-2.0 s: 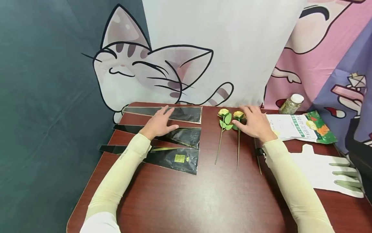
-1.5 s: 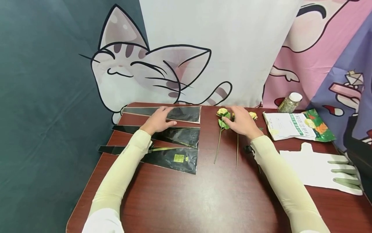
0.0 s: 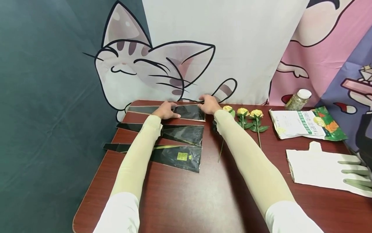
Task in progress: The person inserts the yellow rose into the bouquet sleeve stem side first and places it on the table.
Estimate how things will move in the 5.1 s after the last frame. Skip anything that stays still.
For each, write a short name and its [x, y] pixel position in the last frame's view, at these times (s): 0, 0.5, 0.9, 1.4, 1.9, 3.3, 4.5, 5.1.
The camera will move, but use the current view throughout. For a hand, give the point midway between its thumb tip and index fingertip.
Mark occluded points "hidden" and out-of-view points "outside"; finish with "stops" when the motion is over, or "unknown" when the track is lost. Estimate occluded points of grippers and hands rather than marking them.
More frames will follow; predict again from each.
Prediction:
black bouquet sleeve with pale trim: [179, 112] [180, 112] [180, 113] [181, 113] [181, 112] [168, 111] stops
left hand: [178, 110] [179, 111] [179, 111] [179, 111] [179, 111] [198, 109] stops
right hand: [198, 101] [200, 106] [201, 107] [203, 105] [201, 106] [201, 110] [201, 111] [204, 113]

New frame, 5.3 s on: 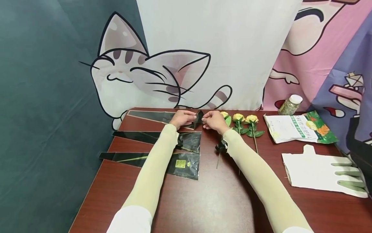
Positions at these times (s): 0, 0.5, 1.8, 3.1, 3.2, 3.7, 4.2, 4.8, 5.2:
yellow rose: [222, 132] [222, 132] [222, 134] [222, 120] [222, 118] [227, 107] [230, 103] [228, 106] [227, 109]
right hand: [202, 119] [212, 123] [220, 145] [217, 132] [217, 131] [218, 119] [219, 110] [216, 111] [214, 112]

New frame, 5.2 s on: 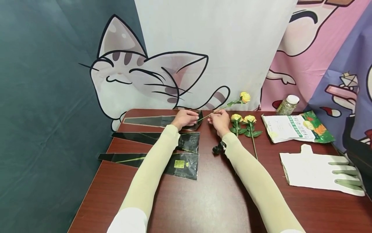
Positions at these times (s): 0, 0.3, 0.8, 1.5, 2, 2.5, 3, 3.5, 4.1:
yellow rose: [224, 107] [223, 109] [218, 108] [218, 110] [213, 111] [213, 110] [213, 112] [210, 114] [208, 114]
left hand: [198, 116] [200, 115] [202, 113] [201, 112] [203, 111] [202, 111] [202, 111] [204, 110] [204, 108]

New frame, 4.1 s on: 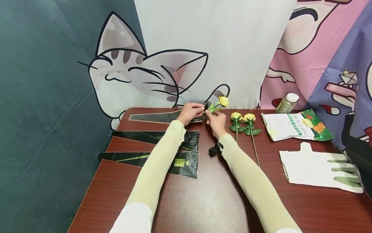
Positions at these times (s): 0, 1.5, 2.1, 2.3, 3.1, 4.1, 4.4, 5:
yellow rose: [208, 113] [206, 113] [205, 113] [205, 113] [205, 114] [203, 113] [202, 114] [200, 116]

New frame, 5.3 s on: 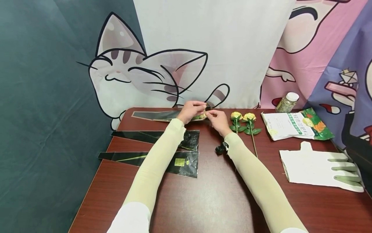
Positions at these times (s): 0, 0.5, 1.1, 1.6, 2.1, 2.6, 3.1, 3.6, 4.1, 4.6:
black bouquet sleeve with gold lines: [156, 137] [156, 137] [156, 137] [156, 137] [156, 137] [156, 137] [156, 137] [156, 137] [156, 137] [175, 138]
yellow rose: [198, 116] [195, 118] [196, 119] [189, 118] [188, 117] [189, 116] [190, 115] [187, 116] stops
left hand: [206, 105] [205, 106] [207, 107] [197, 107] [190, 115] [191, 114] [191, 113] [183, 116] [175, 134] [174, 138]
right hand: [204, 112] [204, 112] [208, 110] [210, 108] [208, 110] [209, 110] [210, 109] [207, 116] [196, 128] [192, 133]

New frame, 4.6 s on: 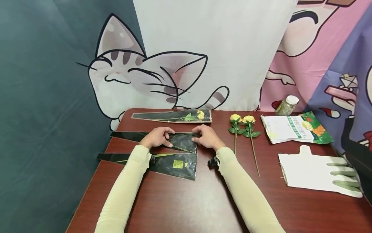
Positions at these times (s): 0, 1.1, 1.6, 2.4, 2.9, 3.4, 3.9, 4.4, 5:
black bouquet sleeve with gold lines: [173, 140] [171, 141] [171, 140] [159, 139] stops
left hand: [173, 140] [172, 140] [173, 138] [189, 135] stops
right hand: [191, 135] [194, 143] [192, 141] [194, 139] [189, 140] [190, 139] [195, 140] [198, 139] [221, 134]

